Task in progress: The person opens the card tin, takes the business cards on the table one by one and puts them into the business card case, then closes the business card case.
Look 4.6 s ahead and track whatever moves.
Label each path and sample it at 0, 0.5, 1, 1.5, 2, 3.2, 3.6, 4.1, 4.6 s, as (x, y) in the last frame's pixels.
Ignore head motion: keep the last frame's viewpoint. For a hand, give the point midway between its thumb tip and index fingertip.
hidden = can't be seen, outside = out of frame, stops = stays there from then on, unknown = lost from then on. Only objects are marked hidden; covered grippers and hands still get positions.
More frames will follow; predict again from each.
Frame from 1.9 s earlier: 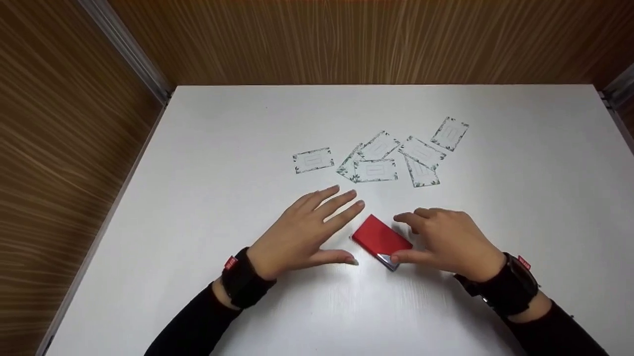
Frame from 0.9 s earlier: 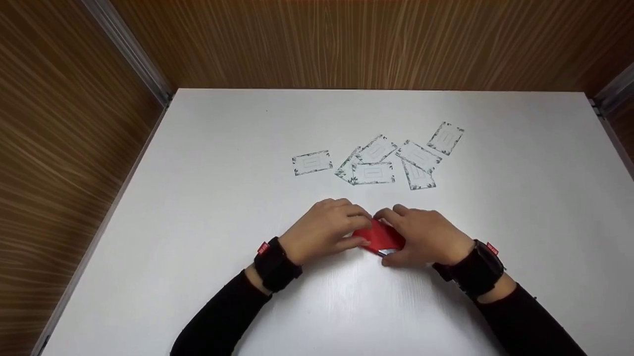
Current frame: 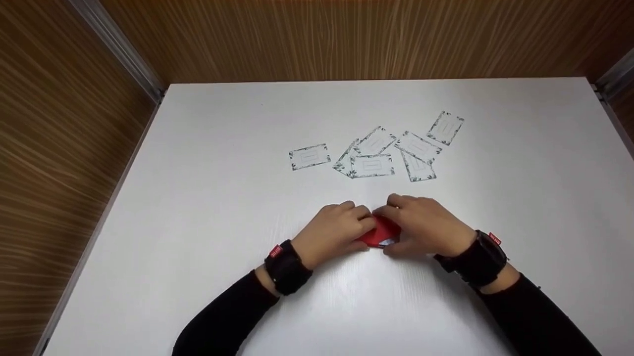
left hand: (375, 235) (375, 231) (378, 224) (376, 225) (371, 220) (367, 217) (360, 218) stops
right hand: (387, 232) (387, 232) (385, 231) (385, 233) (386, 234) (385, 223) (386, 229) (388, 228) (408, 189)

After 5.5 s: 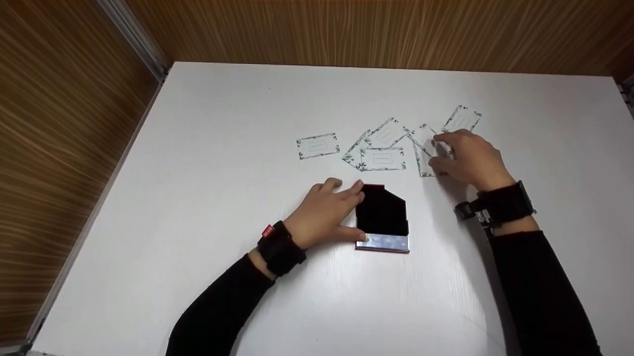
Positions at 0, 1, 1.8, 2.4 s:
white leaf-bordered business card: (431, 140) (444, 145) (430, 147) (434, 138)
right hand: (436, 148) (457, 139) (446, 142) (444, 133)

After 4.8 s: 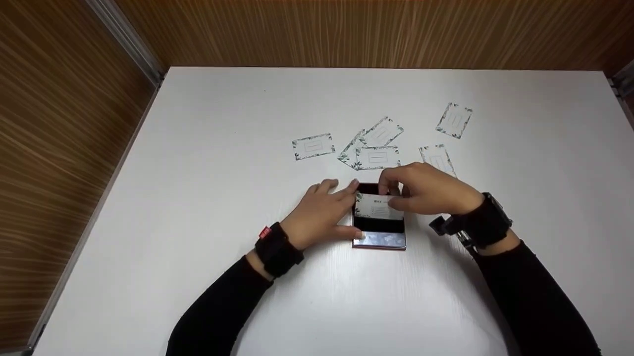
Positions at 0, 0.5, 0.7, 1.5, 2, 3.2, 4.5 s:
white leaf-bordered business card: (378, 207) (379, 212) (379, 213) (378, 221) (379, 225) stops
right hand: (394, 198) (392, 202) (392, 203) (392, 213) (391, 217) (392, 221) (396, 223)

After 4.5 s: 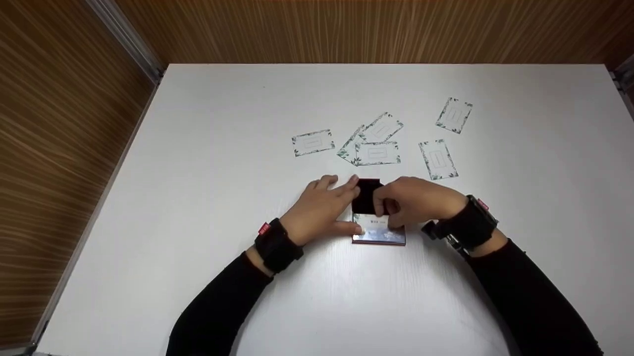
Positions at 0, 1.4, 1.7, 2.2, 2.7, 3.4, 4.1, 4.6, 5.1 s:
white leaf-bordered business card: (438, 159) (434, 158) (433, 159) (434, 158) (431, 159) (427, 160) (422, 166) (412, 159) (417, 172)
right hand: (396, 218) (427, 166) (427, 167) (435, 165) (434, 162) (437, 160) (434, 160) (428, 154) (421, 155)

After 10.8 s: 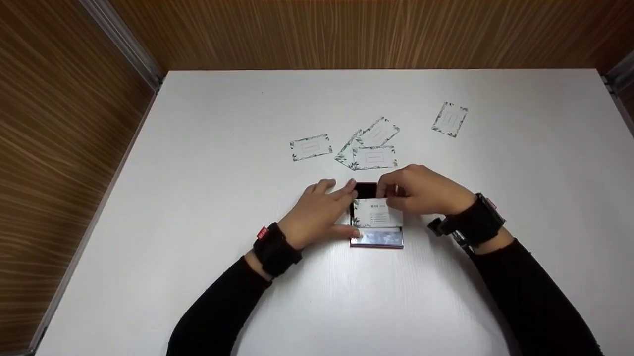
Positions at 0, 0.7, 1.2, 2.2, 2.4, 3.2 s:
white leaf-bordered business card: (377, 213) (376, 221) stops
right hand: (391, 198) (388, 211) (388, 216) (389, 221) (390, 221) (395, 194)

